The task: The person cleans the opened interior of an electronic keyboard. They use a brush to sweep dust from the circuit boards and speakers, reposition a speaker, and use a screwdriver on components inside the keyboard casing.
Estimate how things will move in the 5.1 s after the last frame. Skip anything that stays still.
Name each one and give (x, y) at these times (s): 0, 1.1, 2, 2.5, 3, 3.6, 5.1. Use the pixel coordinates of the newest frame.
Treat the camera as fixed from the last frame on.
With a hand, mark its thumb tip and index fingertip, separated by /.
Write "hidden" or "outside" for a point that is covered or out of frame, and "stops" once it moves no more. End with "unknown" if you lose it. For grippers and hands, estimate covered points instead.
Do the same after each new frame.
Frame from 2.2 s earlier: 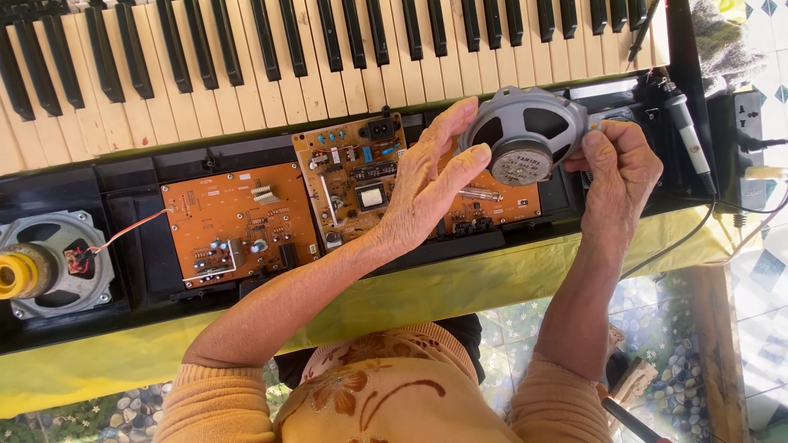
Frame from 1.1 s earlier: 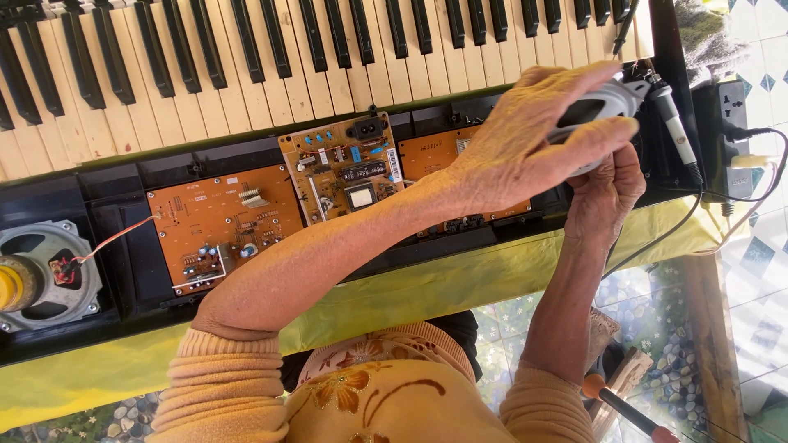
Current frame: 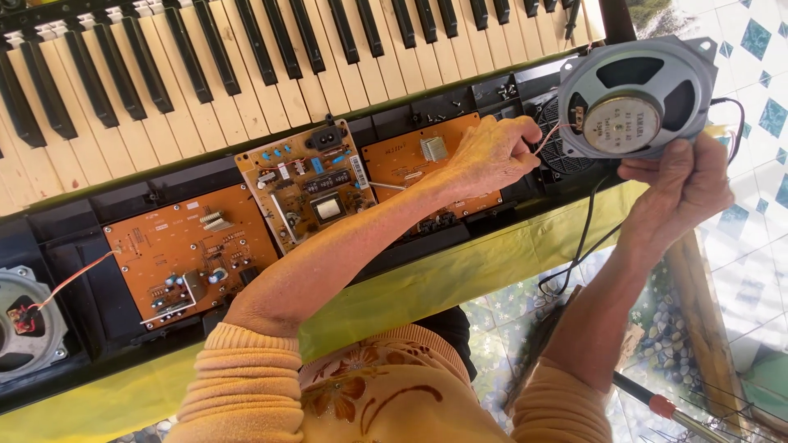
grey oval speaker with silver magnet: (634, 101) (588, 126) (578, 131) stops
left hand: (519, 154)/(537, 144) (501, 153)/(507, 159) (505, 156)/(506, 164) (505, 158)/(507, 165) (504, 157)/(504, 168) (509, 165)/(506, 164) (515, 146)/(529, 110)
right hand: (683, 141)/(666, 143) (632, 142)/(621, 141) (620, 150)/(618, 151) (619, 152)/(618, 144) (617, 151)/(618, 141) (607, 163)/(603, 162) (542, 179)/(572, 173)

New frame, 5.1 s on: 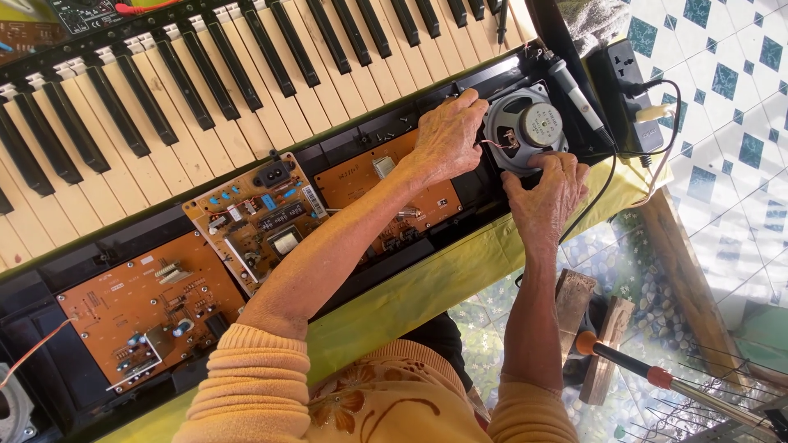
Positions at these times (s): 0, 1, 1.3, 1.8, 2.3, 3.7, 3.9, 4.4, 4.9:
left hand: (474, 150)/(481, 113) (476, 156)/(484, 106) (481, 163)/(482, 113) (485, 160)/(484, 106) (490, 157)/(487, 106) (515, 175)/(492, 112) stops
right hand: (502, 179)/(530, 170) (556, 161)/(552, 161) (611, 161)/(595, 146) (594, 169)/(566, 142) (595, 163)/(568, 147) (524, 209)/(523, 176) (526, 209)/(521, 176) (562, 207)/(540, 166) (594, 101)/(558, 87)

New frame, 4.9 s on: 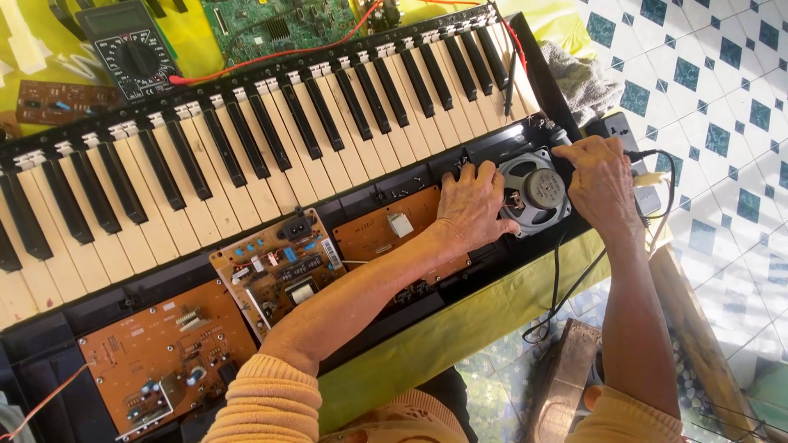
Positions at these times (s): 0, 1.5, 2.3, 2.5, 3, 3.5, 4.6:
right hand: (588, 171)/(555, 157) (541, 156)/(550, 151) (581, 186)/(583, 180) (550, 235)/(540, 232) (520, 261)/(519, 238) (551, 240)/(545, 229) (562, 214)/(561, 178)

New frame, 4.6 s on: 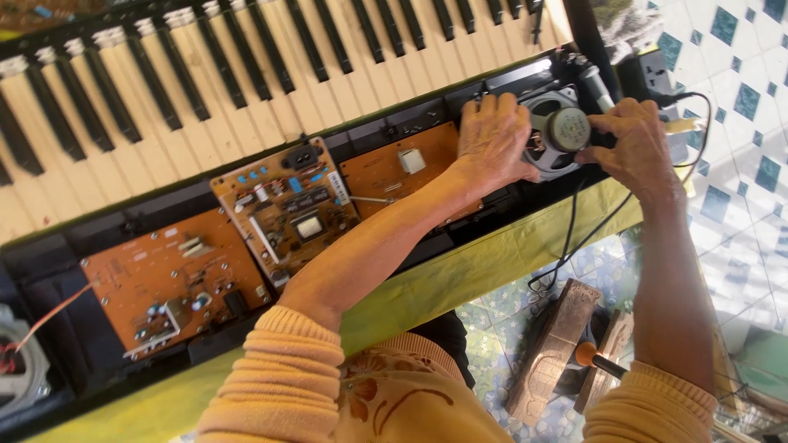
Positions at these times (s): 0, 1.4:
grey oval speaker with silver magnet: (553, 135) (538, 149)
left hand: (541, 177)/(511, 123) (352, 222)/(340, 193)
right hand: (581, 160)/(585, 120) (428, 211)/(431, 211)

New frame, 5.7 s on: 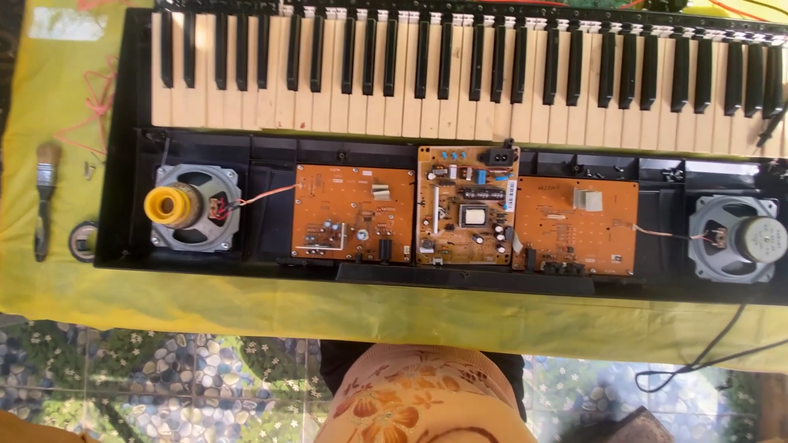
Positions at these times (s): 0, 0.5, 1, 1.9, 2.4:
clear-handled screwdriver: hidden hidden (482, 247) (553, 270) (543, 244)

